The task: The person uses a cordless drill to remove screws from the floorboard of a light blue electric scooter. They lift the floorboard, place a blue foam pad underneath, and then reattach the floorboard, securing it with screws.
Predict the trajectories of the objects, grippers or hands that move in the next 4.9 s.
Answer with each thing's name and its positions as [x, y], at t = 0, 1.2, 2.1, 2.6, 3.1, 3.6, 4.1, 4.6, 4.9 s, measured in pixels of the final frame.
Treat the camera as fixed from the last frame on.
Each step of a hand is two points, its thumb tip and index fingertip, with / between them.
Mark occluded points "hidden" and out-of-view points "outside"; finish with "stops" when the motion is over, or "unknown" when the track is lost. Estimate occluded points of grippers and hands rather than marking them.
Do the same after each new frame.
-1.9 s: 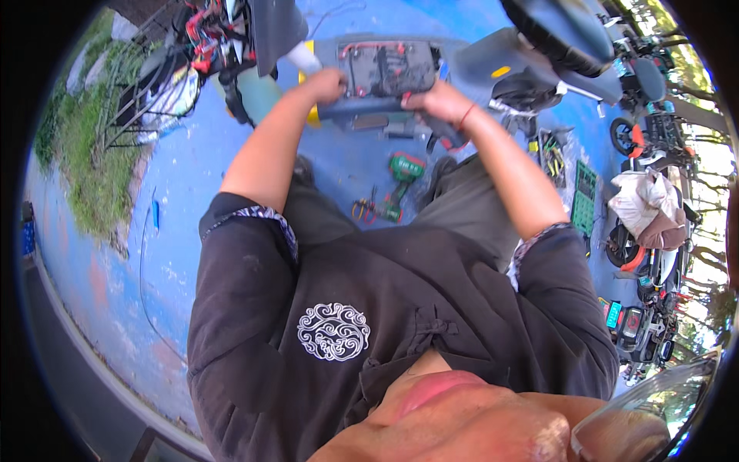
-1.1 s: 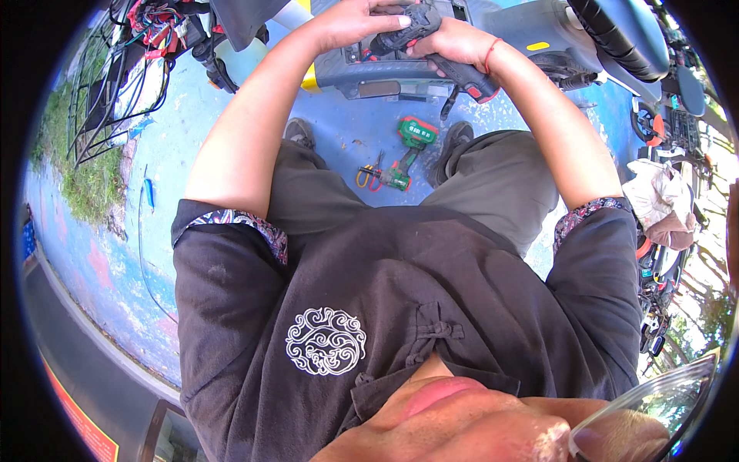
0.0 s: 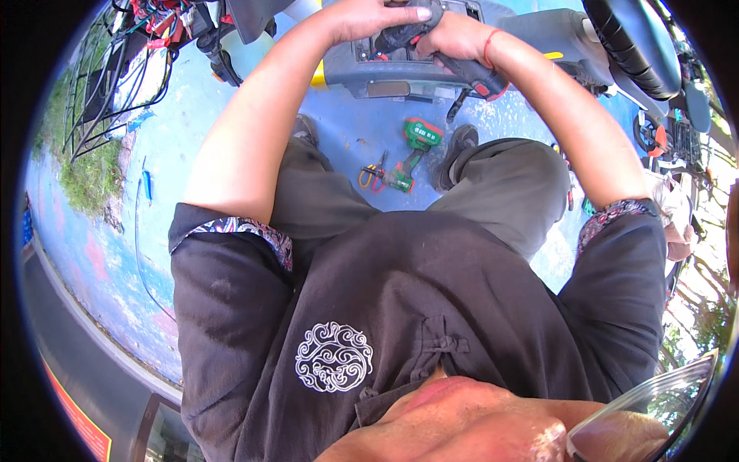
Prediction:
black and red cordless drill: [427, 32] [458, 30] [521, 72] [523, 79] [524, 85] [514, 79] [514, 77] [518, 82] [516, 84]
left hand: [424, 14]/[433, 7] [377, 17]/[372, 12] [369, 53]/[358, 52] [365, 54]/[352, 54] [364, 53]/[340, 39] [339, 44]/[339, 37] [343, 51]/[344, 47] stops
right hand: [416, 51]/[422, 52] [448, 38]/[446, 35] [503, 76]/[503, 76] [503, 84]/[501, 84] [509, 92]/[508, 93] [499, 89]/[493, 85] [497, 88]/[496, 91] [506, 90]/[501, 83] [505, 93]/[501, 89]

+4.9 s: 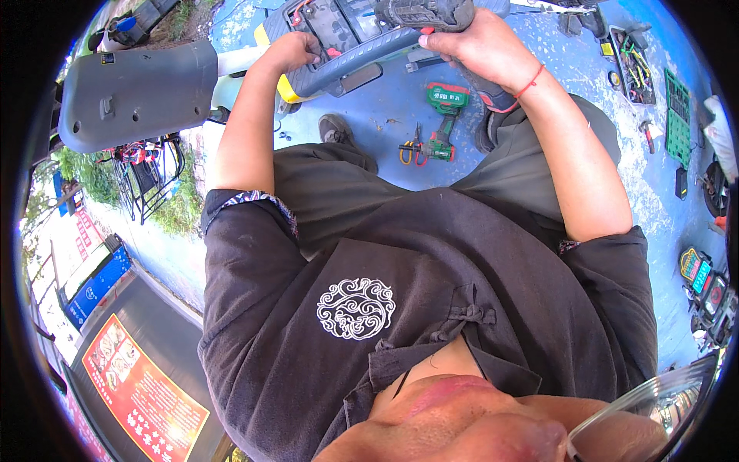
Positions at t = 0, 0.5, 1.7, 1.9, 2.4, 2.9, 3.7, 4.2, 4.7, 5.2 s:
black and red cordless drill: [441, 20] [446, 20] outside outside outside outside [475, 0] [474, 4] outside outside
left hand: [316, 61]/[315, 54] [315, 61]/[308, 48] [380, 23]/[376, 23] [381, 24]/[374, 24] [384, 27]/[364, 28] [396, 13]/[385, 18] [397, 19]/[373, 25] outside outside outside
right hand: [428, 39]/[429, 34] [432, 37]/[432, 34] [448, 14]/[452, 12] [450, 15]/[455, 14] [453, 19]/[452, 12] [459, 20]/[458, 14] [457, 22]/[460, 17] [459, 25]/[459, 19] [422, 12]/outside outside

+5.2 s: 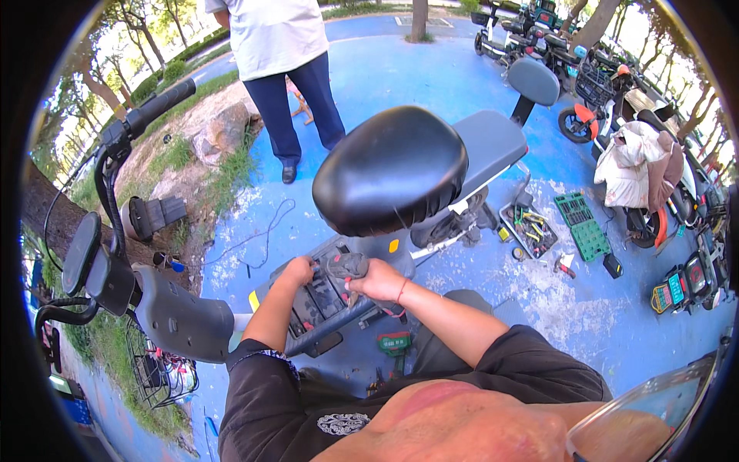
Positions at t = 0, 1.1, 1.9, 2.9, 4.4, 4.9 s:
black and red cordless drill: [349, 269] [364, 252] [352, 256] [352, 261] [352, 271] [350, 273]
left hand: [319, 266]/[314, 269] [306, 260]/[297, 265] [276, 297]/[272, 290] [285, 287]/[270, 280] [277, 296]/[266, 277] [278, 296]/[272, 290]
right hand: [350, 286]/[354, 279] [354, 269]/[353, 261] [344, 274]/[350, 274] [348, 279]/[350, 274] [349, 291]/[354, 286] [348, 293]/[354, 288]

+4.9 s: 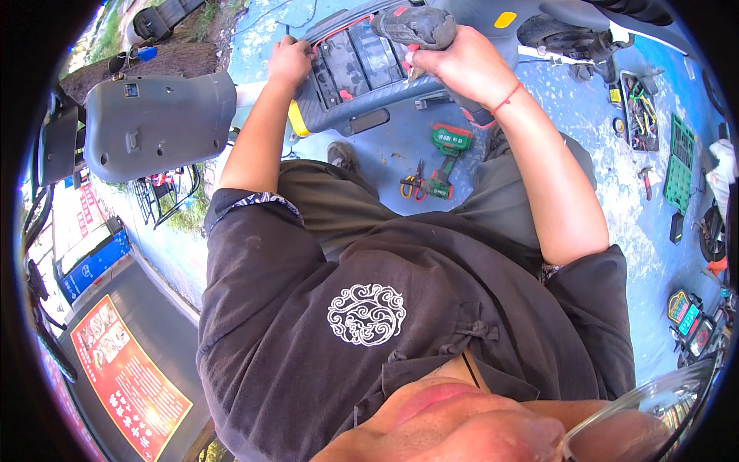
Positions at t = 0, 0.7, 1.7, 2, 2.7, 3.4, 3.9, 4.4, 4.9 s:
black and red cordless drill: [424, 32] [420, 32] [411, 34] [417, 41] [404, 40] [409, 42] [409, 37] stops
left hand: [314, 56]/[308, 49] [313, 56]/[306, 54] [312, 57]/[299, 56] [309, 59]/[304, 38] [315, 49]/[307, 37] [316, 53]/[304, 38] [319, 48]/[311, 34] [322, 47]/[306, 33] [324, 46]/[304, 30]

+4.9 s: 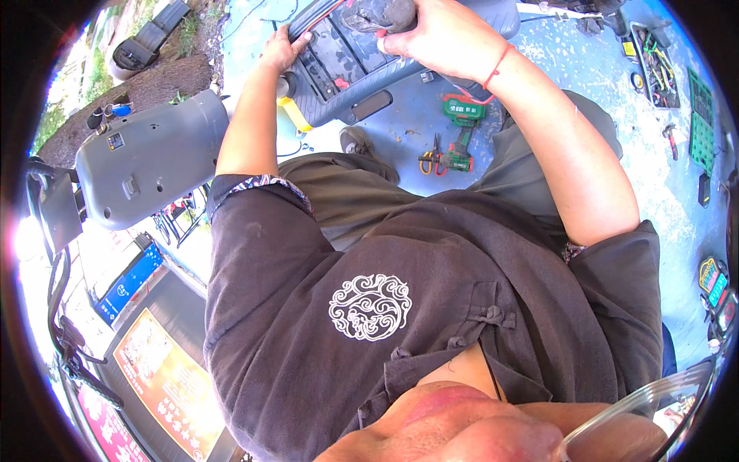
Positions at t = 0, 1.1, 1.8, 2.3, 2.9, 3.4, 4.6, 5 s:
black and red cordless drill: [387, 15] [334, 30] [609, 192] [575, 202] [562, 200] [562, 200] hidden hidden
gray textured floorboard cover: hidden hidden [587, 148] [587, 148] [584, 140] [633, 177] [389, 191] [392, 44]
left hand: [311, 36]/[287, 24] [282, 55]/[271, 34] [370, 146]/[367, 134] [384, 164]/[377, 153] [380, 176]/[376, 170] [380, 150]/[378, 141] [332, 207]/[341, 178] [344, 109]/[358, 106]
right hand: [386, 38]/[407, 30] [369, 70]/[390, 56] [609, 209]/[615, 204] [571, 201]/[579, 204] [565, 153]/[563, 154] [616, 188]/[618, 184] [485, 144]/[475, 128] [490, 8]/[486, 0]

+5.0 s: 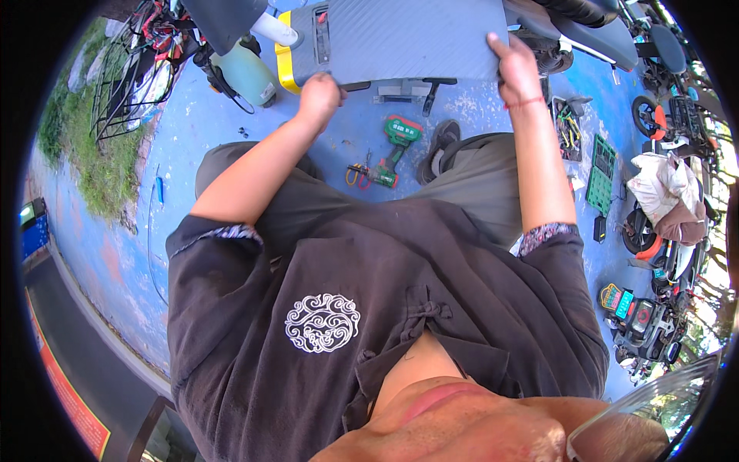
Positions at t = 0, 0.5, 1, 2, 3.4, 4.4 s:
gray textured floorboard cover: [413, 35] [397, 12] outside [384, 19] [379, 25] [379, 24]
left hand: [332, 77]/[340, 83] [421, 43]/[409, 29] [412, 33]/[407, 27] [386, 76]/[387, 55] [371, 58]/[361, 28] [374, 55]/[361, 30]
right hand: [489, 34]/[484, 33] outside outside [453, 3]/[450, 4] [431, 15]/[435, 16] [433, 15]/[438, 16]

